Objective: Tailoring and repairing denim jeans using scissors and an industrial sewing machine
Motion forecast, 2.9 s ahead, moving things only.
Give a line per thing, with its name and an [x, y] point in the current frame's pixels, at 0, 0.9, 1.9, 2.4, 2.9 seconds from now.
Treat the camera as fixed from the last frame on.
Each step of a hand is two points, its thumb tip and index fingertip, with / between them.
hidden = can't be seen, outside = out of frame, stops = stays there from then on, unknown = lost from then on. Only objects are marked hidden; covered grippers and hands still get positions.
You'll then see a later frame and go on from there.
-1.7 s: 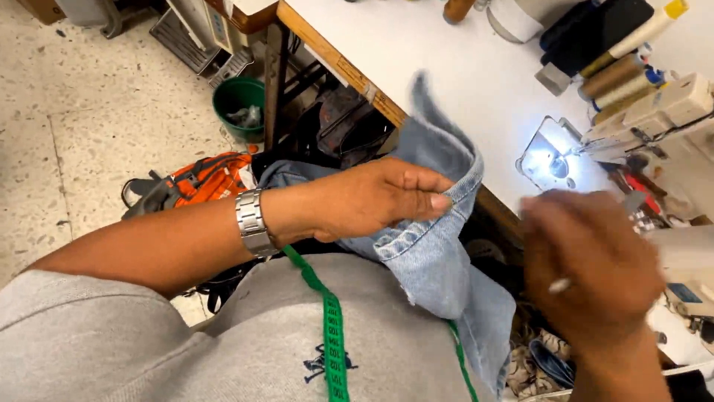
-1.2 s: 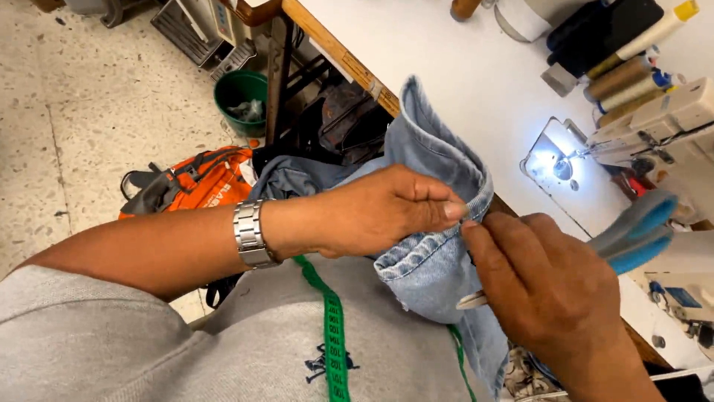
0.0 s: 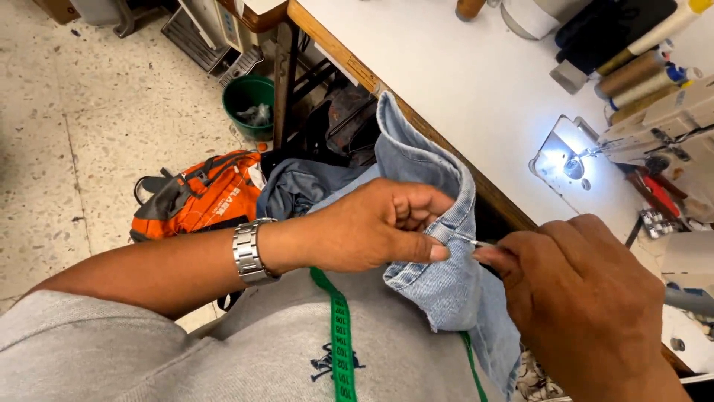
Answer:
light blue denim jeans: [430, 262] [439, 275] [441, 282] [441, 284] [451, 286]
scissors with blue and grey handles: [602, 279] [587, 275] [587, 289] [639, 286] [591, 309]
left hand: [445, 257]/[467, 233] [457, 278]/[483, 252] [462, 277]/[487, 257] [472, 282]/[501, 265] [476, 280]/[487, 260]
right hand: [476, 243]/[511, 254] [489, 247]/[508, 238] [490, 280]/[517, 258] [498, 273]/[497, 259] [500, 301]/[530, 254]

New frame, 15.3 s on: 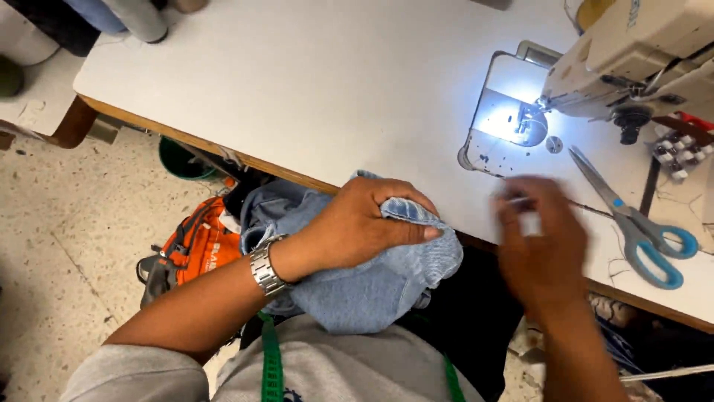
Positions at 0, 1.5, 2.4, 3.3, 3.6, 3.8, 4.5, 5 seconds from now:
light blue denim jeans: [359, 279] [323, 310] [322, 323] [322, 327] [323, 334] stops
scissors with blue and grey handles: [628, 218] [522, 292] [495, 304] [518, 317] [524, 302] [521, 297] [525, 314] [513, 319]
left hand: [435, 235]/[437, 220] [405, 284]/[412, 262] [413, 298]/[413, 280] [405, 308]/[411, 286] [403, 330]/[414, 302] [400, 338]/[414, 310] [395, 328]/[409, 299] [381, 316]/[401, 282]
right hand: [512, 199]/[516, 182] [432, 288]/[450, 271] [443, 292]/[430, 273] [460, 311]/[465, 302] [439, 323]/[440, 308] [434, 326]/[434, 316] [441, 335]/[448, 314] [459, 308]/[459, 288]

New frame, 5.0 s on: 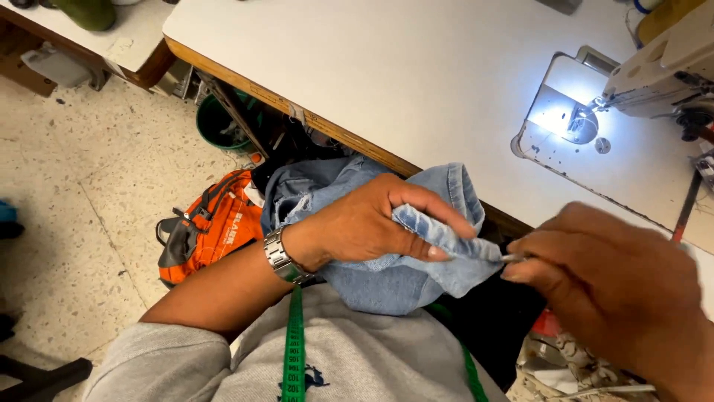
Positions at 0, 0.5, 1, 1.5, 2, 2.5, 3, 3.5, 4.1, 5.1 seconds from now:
light blue denim jeans: [385, 276] [385, 264] [383, 273] [380, 273] [373, 278] [375, 290] [379, 292] [370, 257] [372, 221] [305, 338]
scissors with blue and grey handles: [580, 270] [576, 258] [572, 265] [577, 264] [587, 265] [592, 270] [590, 272] [603, 180] hidden [617, 391]
left hand: [445, 263]/[469, 232] [428, 243]/[455, 194] [427, 254]/[456, 213] [427, 245]/[449, 197] [428, 249]/[439, 203] [431, 265]/[443, 209] [431, 273]/[445, 224] [397, 222]/[403, 188] [358, 188]/[358, 168] [211, 251]/[207, 272]
right hand: [518, 266]/[514, 252] [474, 261]/[488, 252] [474, 268]/[481, 262] [497, 260]/[511, 250] [461, 266]/[487, 251] [471, 276]/[491, 256] [465, 274]/[490, 261] [564, 176]/[582, 182] [524, 182]/[527, 165] [400, 312]/[411, 313]

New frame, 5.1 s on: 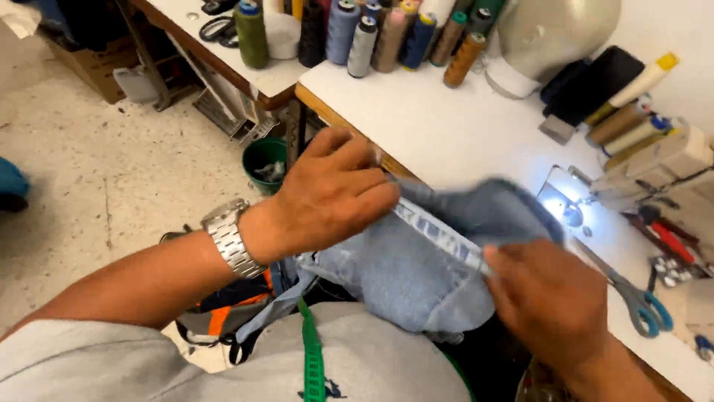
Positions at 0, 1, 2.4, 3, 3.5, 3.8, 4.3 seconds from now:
light blue denim jeans: [418, 262] [402, 256] [357, 210] [353, 209] [338, 212] [318, 227] [374, 218]
left hand: [390, 182]/[380, 195] [369, 240]/[367, 234] [240, 142]/[220, 159] [265, 148]/[266, 124] [313, 146]/[290, 158] [299, 167]/[274, 167] [354, 154]/[329, 164]
right hand: [481, 261]/[488, 264] [443, 276]/[459, 276] [452, 93]/[457, 92] [442, 91]/[448, 77] [401, 80]/[416, 70] [401, 108]/[401, 86] unknown

